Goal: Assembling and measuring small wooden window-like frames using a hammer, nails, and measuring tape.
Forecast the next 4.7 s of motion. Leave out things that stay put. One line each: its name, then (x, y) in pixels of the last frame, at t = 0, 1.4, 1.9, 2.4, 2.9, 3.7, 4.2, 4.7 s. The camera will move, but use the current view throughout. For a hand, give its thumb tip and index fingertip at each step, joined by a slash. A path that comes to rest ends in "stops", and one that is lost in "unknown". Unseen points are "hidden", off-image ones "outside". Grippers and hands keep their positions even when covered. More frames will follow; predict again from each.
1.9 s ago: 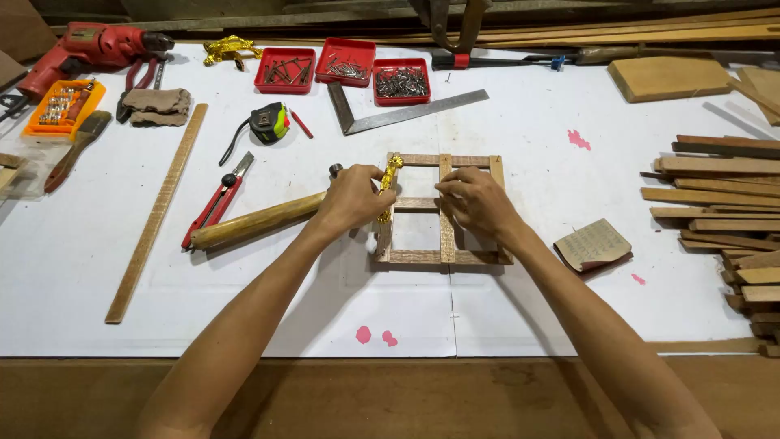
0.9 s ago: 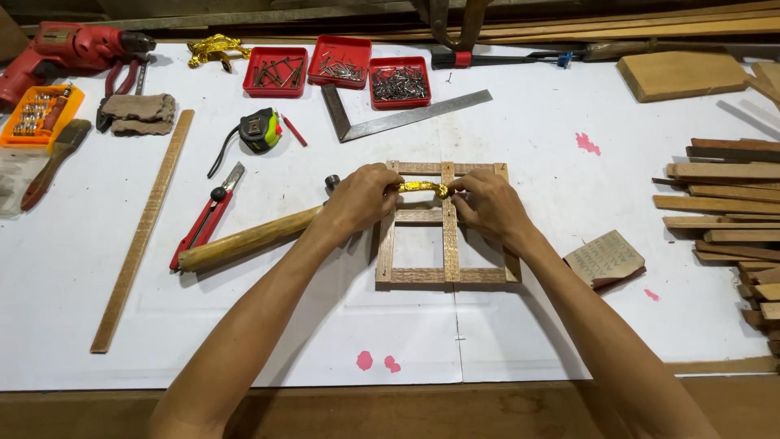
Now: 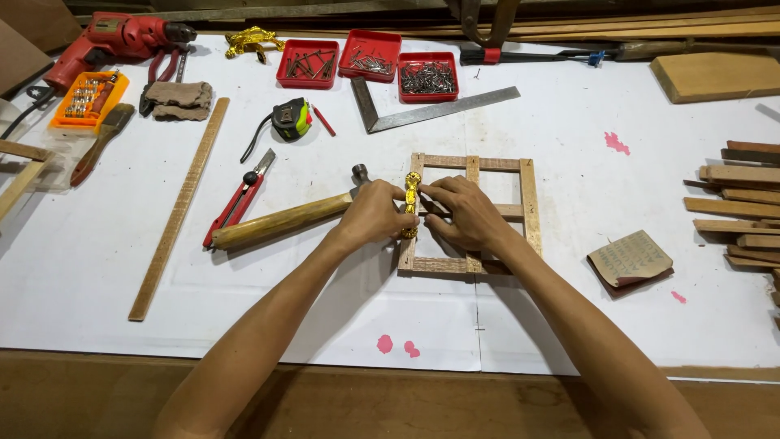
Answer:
small silver nail: hidden hidden hidden hidden hidden hidden (371, 51) (365, 35)
left hand: (414, 222)/(409, 209) (370, 212)/(352, 233) (352, 193)/(345, 163) (342, 83)/(337, 79) (351, 39)/(356, 34) (367, 48)/(364, 51) (369, 51)/(366, 54) (360, 44)/(364, 39)
right hand: (429, 218)/(422, 185) (440, 209)/(431, 186) (415, 164)/(414, 149) (386, 66)/(383, 56) (376, 47)/(371, 42) (370, 42)/(373, 38) (375, 50)/(373, 44) (370, 40)/(367, 29)

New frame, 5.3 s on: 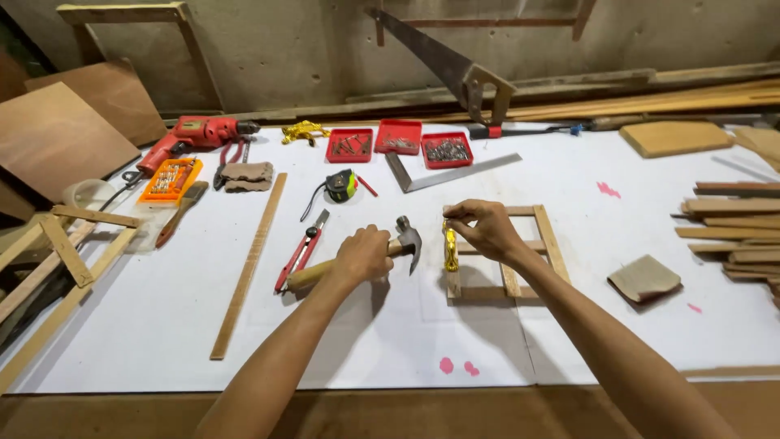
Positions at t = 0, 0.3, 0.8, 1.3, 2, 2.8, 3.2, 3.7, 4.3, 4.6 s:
claw hammer with wooden handle: (353, 261) (352, 264) (351, 261) (366, 272) (376, 272) (354, 265) (357, 271) stops
small silver nail: (445, 221) (449, 255) (448, 263) (448, 266) (447, 267) (450, 266) (451, 262) (451, 262) (454, 267) (454, 268)
left hand: (385, 261)/(384, 246) (385, 264)/(384, 251) (388, 257)/(383, 248) (402, 261)/(401, 258) (413, 265)/(416, 262) (397, 266)/(396, 249) (439, 241)/(429, 238) (451, 252)/(442, 254) (450, 267)/(445, 264) (451, 264)/(445, 264)
right hand: (449, 222)/(445, 215) (453, 260)/(450, 256) (449, 267)/(448, 263) (450, 267)/(453, 266) (451, 267)/(453, 268) (453, 269)/(455, 266) (456, 266)/(456, 261) (456, 265)/(457, 261) (454, 269)/(458, 264) (457, 273)/(460, 266)

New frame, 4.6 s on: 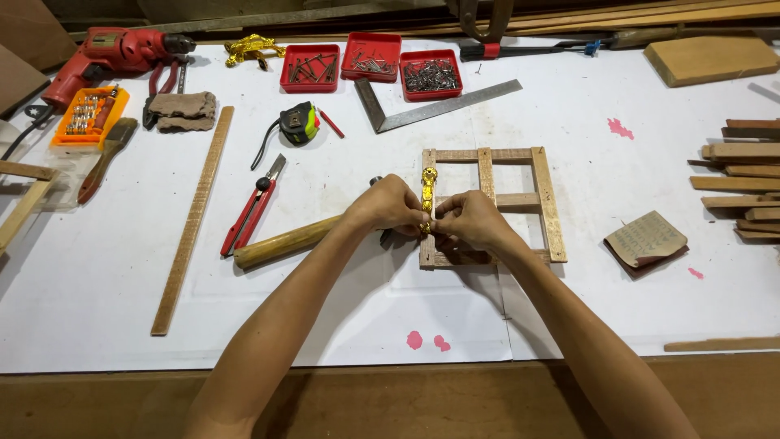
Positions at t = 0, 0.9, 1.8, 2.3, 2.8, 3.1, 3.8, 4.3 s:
small silver nail: (431, 223) (427, 218) (429, 226) (432, 223) (433, 223) (433, 226) (441, 222) (402, 155)
left hand: (427, 220)/(422, 218) (423, 210)/(417, 208) (421, 226)/(421, 211) (436, 218)/(426, 207) (436, 218)/(430, 207) (428, 207)/(420, 213) (416, 215)/(412, 214) (395, 145)/(386, 151)
right hand: (434, 229)/(439, 219) (431, 219)/(432, 207) (431, 230)/(433, 227) (434, 227)/(432, 226) (433, 225)/(432, 225) (433, 228)/(434, 223) (448, 227)/(453, 214) (412, 163)/(413, 165)

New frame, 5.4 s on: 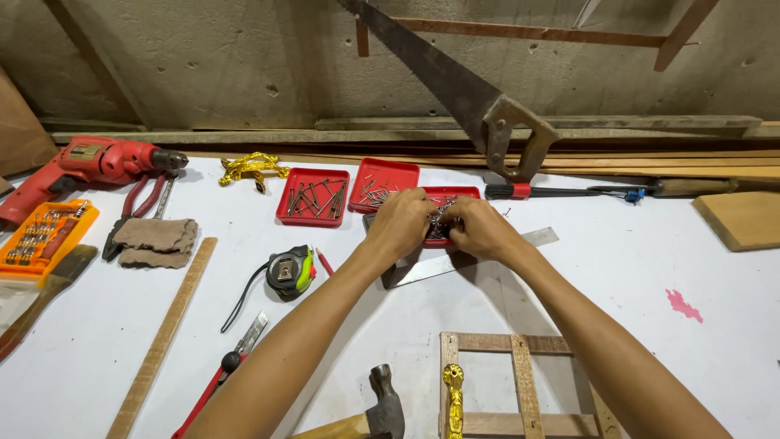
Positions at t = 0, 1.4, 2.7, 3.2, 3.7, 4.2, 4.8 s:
claw hammer with wooden handle: (341, 429) (341, 429) (341, 429) (307, 438) outside outside outside
small dark nail: hidden (439, 227) outside outside outside outside outside
left hand: (426, 216)/(434, 213) (440, 237)/(436, 225) outside outside outside outside outside
right hand: (458, 231)/(445, 223) (442, 224)/(441, 228) outside outside outside outside outside

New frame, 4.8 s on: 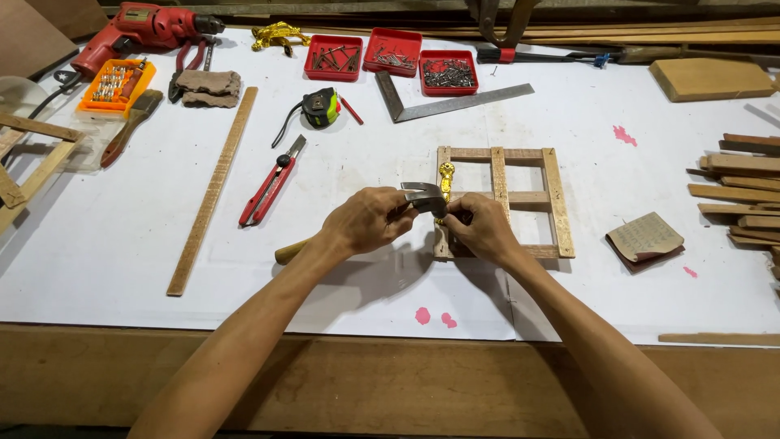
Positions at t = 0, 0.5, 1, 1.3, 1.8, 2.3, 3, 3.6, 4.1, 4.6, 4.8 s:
left hand: (411, 217)/(412, 212) (407, 217)/(397, 221) (398, 220)/(390, 216) (392, 211)/(385, 211) (399, 216)/(391, 216) (404, 222)/(398, 215) (402, 219)/(395, 215) (397, 215)/(393, 212) (400, 213)/(396, 211) (413, 200)/(410, 201) (409, 207)/(408, 210)
right hand: (446, 218)/(447, 215) (447, 218)/(447, 215) (449, 187)/(457, 184) (447, 220)/(439, 213) (441, 217)/(443, 212) (443, 215)/(445, 214) (445, 216)/(445, 214) (439, 180)/(452, 161) (440, 190)/(444, 166) (448, 198)/(444, 169) (447, 195)/(445, 171)

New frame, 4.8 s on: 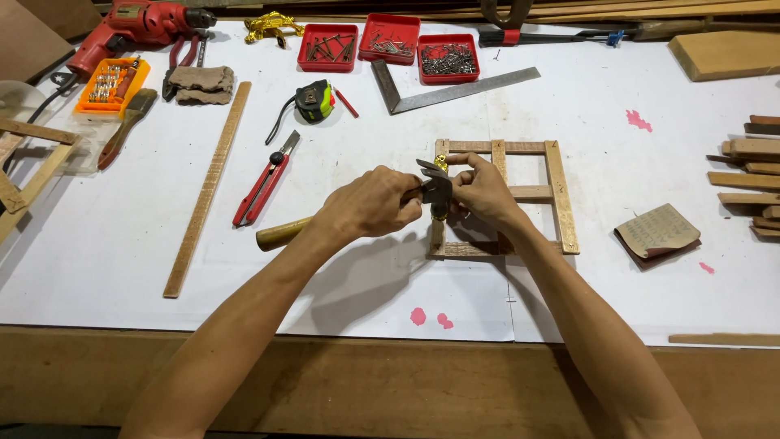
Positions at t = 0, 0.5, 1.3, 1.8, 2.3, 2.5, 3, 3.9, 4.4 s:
claw hammer with wooden handle: (355, 212) (358, 212) (358, 210) (347, 204) (328, 207) (331, 215) stops
left hand: (407, 204)/(406, 207) (411, 202)/(409, 202) (410, 204)/(404, 206) (396, 205)/(390, 201) (376, 211)/(382, 187) (376, 213)/(382, 190) (401, 208)/(393, 182) (427, 111)/(419, 111) (417, 33)/(419, 32)
right hand: (449, 189)/(447, 164) (447, 186)/(447, 165) (448, 183)/(448, 164) (443, 183)/(449, 160) (442, 182)/(446, 156) (442, 183)/(446, 156) (437, 204)/(450, 155) (466, 90)/(469, 72) (446, 47)/(440, 41)

